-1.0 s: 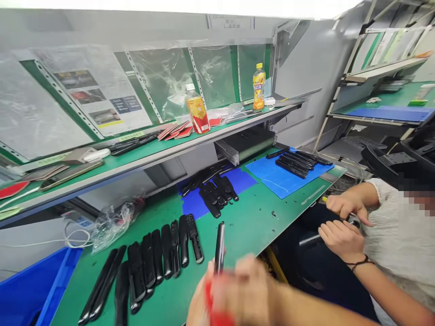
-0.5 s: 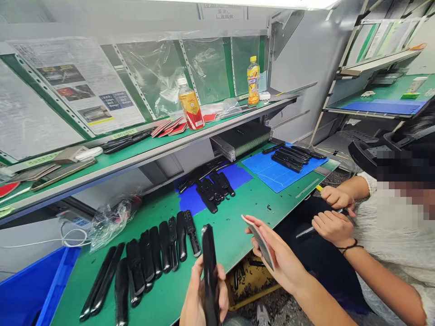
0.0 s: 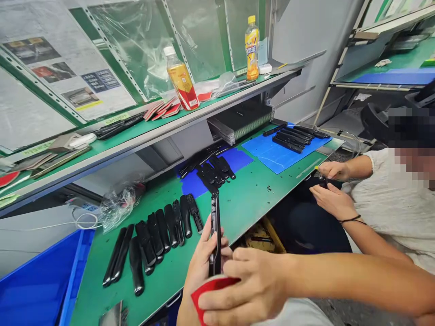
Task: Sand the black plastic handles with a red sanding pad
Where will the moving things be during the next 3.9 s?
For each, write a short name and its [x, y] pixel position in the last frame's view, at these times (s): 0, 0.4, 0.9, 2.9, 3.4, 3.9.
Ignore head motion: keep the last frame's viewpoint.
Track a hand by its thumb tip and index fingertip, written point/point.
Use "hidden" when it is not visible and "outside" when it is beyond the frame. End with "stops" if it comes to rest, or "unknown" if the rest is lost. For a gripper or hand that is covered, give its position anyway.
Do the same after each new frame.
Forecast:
red sanding pad: [212, 295] [234, 238] [236, 235] [250, 234] [220, 203] [234, 230]
black plastic handle: [215, 237] [167, 231] [163, 251] [187, 228] [185, 225] [166, 204]
left hand: [223, 233]/[216, 215] [161, 220]/[172, 207] [177, 226]/[171, 238] [174, 211]/[173, 223] [176, 209]/[176, 222] [175, 205]/[161, 201]
right hand: [227, 243]/[217, 232] [230, 269]/[224, 232] [240, 230]/[231, 214] [251, 267]/[249, 225] [227, 231]/[212, 213] [238, 239]/[230, 225]

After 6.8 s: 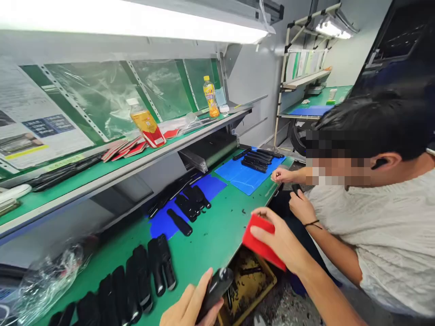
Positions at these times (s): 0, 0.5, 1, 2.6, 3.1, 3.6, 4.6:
red sanding pad: [264, 241] [235, 299] [250, 269] [226, 238] [213, 223] [233, 248] hidden
black plastic handle: hidden [182, 270] [182, 282] hidden hidden [180, 293] [159, 305]
right hand: [247, 285]/[237, 252] [215, 253]/[212, 250] [248, 267]/[242, 252] [223, 237]/[222, 214] [201, 220]/[203, 193] [231, 220]/[212, 221] outside

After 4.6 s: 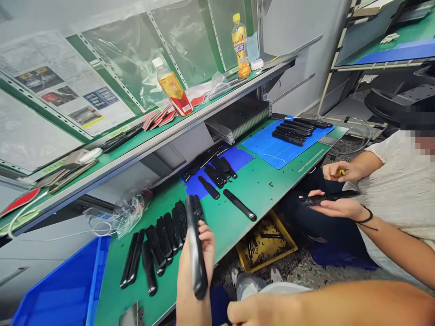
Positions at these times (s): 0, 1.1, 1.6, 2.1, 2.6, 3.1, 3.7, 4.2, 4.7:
red sanding pad: hidden hidden [220, 286] [214, 255] [241, 247] [236, 219] [240, 261] [213, 294] [242, 242]
black plastic handle: [196, 246] [164, 250] [154, 264] [157, 247] [176, 248] [170, 265] [197, 233] [193, 231] hidden
left hand: [197, 228]/[193, 218] [173, 230]/[162, 245] [165, 254]/[152, 261] [166, 239]/[153, 249] [175, 233]/[164, 244] [157, 228]/[155, 236] [190, 211]/[194, 198] [185, 215]/[187, 208] unknown

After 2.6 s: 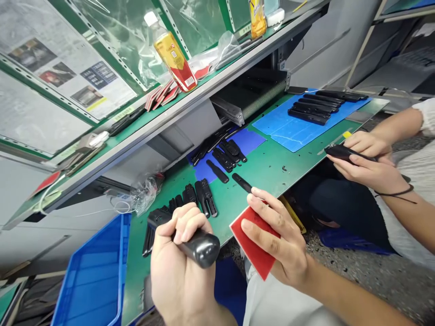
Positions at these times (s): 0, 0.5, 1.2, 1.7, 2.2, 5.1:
red sanding pad: [256, 240] [249, 207] [255, 257] [223, 285] [254, 231] hidden
black plastic handle: [184, 235] [175, 258] [206, 220] [202, 217] hidden hidden
left hand: [182, 220]/[171, 231] [158, 217]/[157, 225] [198, 197]/[202, 184] [193, 201]/[195, 194] unknown
right hand: [259, 238]/[247, 224] [254, 203]/[240, 185] [261, 258]/[240, 242] [233, 320]/[208, 312] [262, 234]/[243, 223] unknown

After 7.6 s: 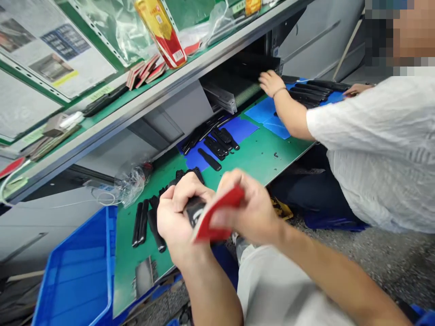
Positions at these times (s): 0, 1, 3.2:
red sanding pad: [217, 216] [247, 175] [215, 256]
black plastic handle: [192, 210] [163, 236] [187, 186]
left hand: [176, 185]/[172, 199] [153, 181]/[147, 193] [178, 170]/[182, 166]
right hand: [225, 187]/[235, 176] [241, 151]/[249, 157] [205, 253]/[200, 241]

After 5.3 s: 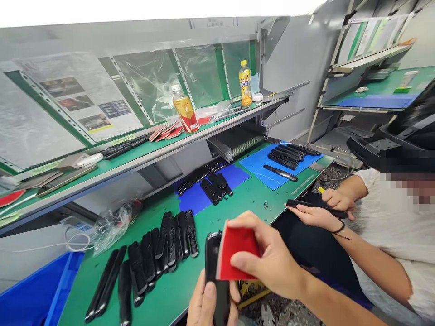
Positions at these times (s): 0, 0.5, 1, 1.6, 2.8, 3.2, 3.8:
red sanding pad: [238, 253] [236, 202] outside [225, 257] [229, 254] outside [210, 310]
black plastic handle: hidden [214, 279] [185, 274] [168, 252] [188, 247] [189, 248] [180, 245]
right hand: [240, 245]/[235, 214] [229, 220]/[227, 189] outside [217, 259]/[225, 236] [236, 282]/[221, 245] [201, 313]/[182, 279] outside

